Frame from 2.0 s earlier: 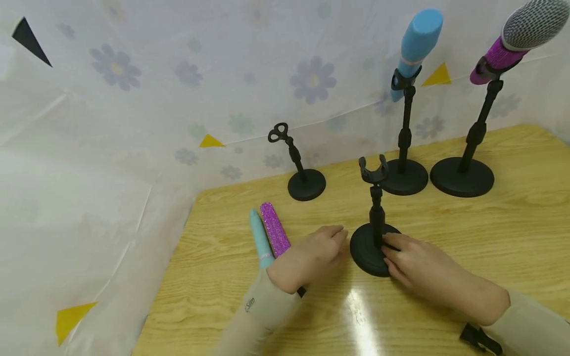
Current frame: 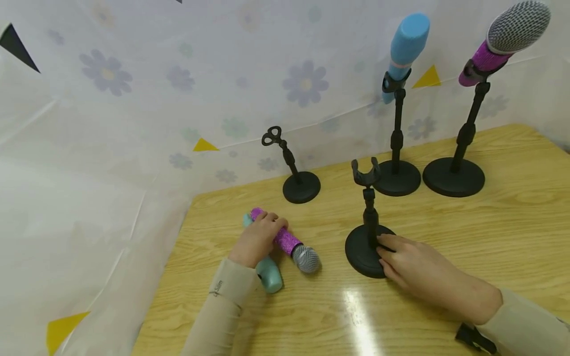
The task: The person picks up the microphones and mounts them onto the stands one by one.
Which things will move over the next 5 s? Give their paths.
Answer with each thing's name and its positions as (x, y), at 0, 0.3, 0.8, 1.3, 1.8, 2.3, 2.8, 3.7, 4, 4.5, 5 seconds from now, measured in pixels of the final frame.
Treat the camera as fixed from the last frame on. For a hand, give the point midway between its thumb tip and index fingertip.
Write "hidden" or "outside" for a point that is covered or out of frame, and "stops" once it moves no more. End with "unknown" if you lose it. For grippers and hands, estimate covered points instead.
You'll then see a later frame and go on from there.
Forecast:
glittery purple microphone: (288, 241) (289, 231) (304, 210) (323, 175) (355, 147) (375, 160) (377, 175) (392, 160) (389, 159) (387, 165) (381, 161)
black mic stand with U-shaped clip: (371, 219) (371, 219) (371, 219) (371, 219) (370, 219) (370, 219) (375, 237) (372, 219) stops
left hand: (284, 233) (287, 224) (303, 205) (318, 173) (350, 135) (366, 144) (370, 156) (374, 154) (374, 166) (375, 162) (372, 167)
right hand: (382, 258) (382, 258) (382, 258) (382, 258) (378, 228) (368, 178) (375, 174) (370, 179) (370, 183) (370, 177) (371, 177)

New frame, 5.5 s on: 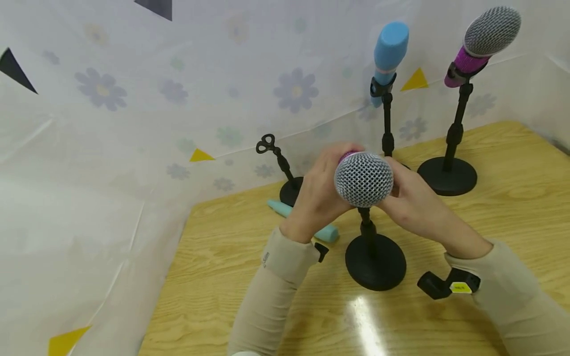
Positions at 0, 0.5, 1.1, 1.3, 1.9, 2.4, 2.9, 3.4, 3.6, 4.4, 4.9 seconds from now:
glittery purple microphone: (361, 175) (358, 177) (384, 174) (388, 174) (390, 177) (364, 183) (374, 180) (371, 180) (372, 181) stops
black mic stand with U-shaped clip: (368, 228) (376, 230) (383, 223) (381, 225) (381, 227) (370, 228) stops
left hand: (368, 171) (365, 175) (373, 179) (380, 178) (385, 178) (362, 179) (363, 172) (364, 178) (358, 184) (380, 235) (382, 228)
right hand: (367, 176) (366, 176) (377, 168) (380, 173) (379, 187) (372, 178) (375, 174) (377, 179) (378, 196) (373, 249) (377, 255)

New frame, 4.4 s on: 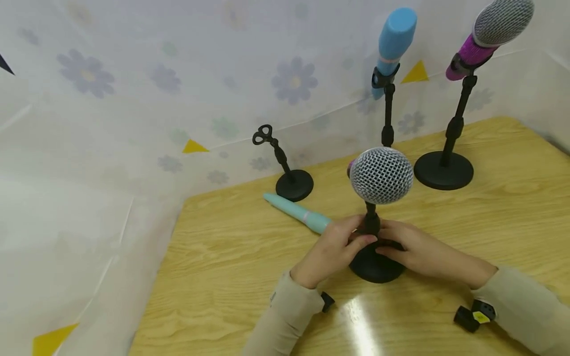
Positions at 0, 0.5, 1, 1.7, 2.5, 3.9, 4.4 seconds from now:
glittery purple microphone: (374, 174) (376, 175) (378, 173) (377, 188) (376, 187) (366, 137) hidden
left hand: (381, 229) (383, 223) (383, 224) (382, 224) (380, 210) (387, 183) unknown
right hand: (372, 244) (376, 249) (383, 260) stops

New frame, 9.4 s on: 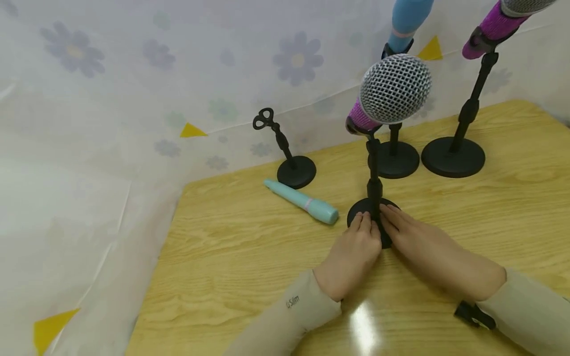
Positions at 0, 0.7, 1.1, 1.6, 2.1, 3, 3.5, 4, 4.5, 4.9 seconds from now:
glittery purple microphone: (382, 101) (353, 78) (344, 66) (336, 60) stops
black mic stand with U-shaped clip: (375, 185) (357, 158) (351, 148) (345, 139) stops
mint green microphone: (303, 202) (303, 202) (303, 202) (303, 202) (303, 202) (303, 202) (303, 202) (303, 202) (301, 216) (317, 229)
black mic stand with looped clip: (285, 146) (285, 146) (285, 146) (285, 146) (285, 146) (285, 146) (285, 146) (284, 146) (287, 151) (291, 163)
left hand: (375, 227) (362, 203) (359, 196) (354, 189) (351, 183) (349, 183) (321, 178) (298, 179) (300, 187) (306, 197)
right hand: (393, 228) (375, 201) (366, 190) (359, 181) (357, 178) (356, 179) (357, 180) (322, 201) (318, 226) (342, 239)

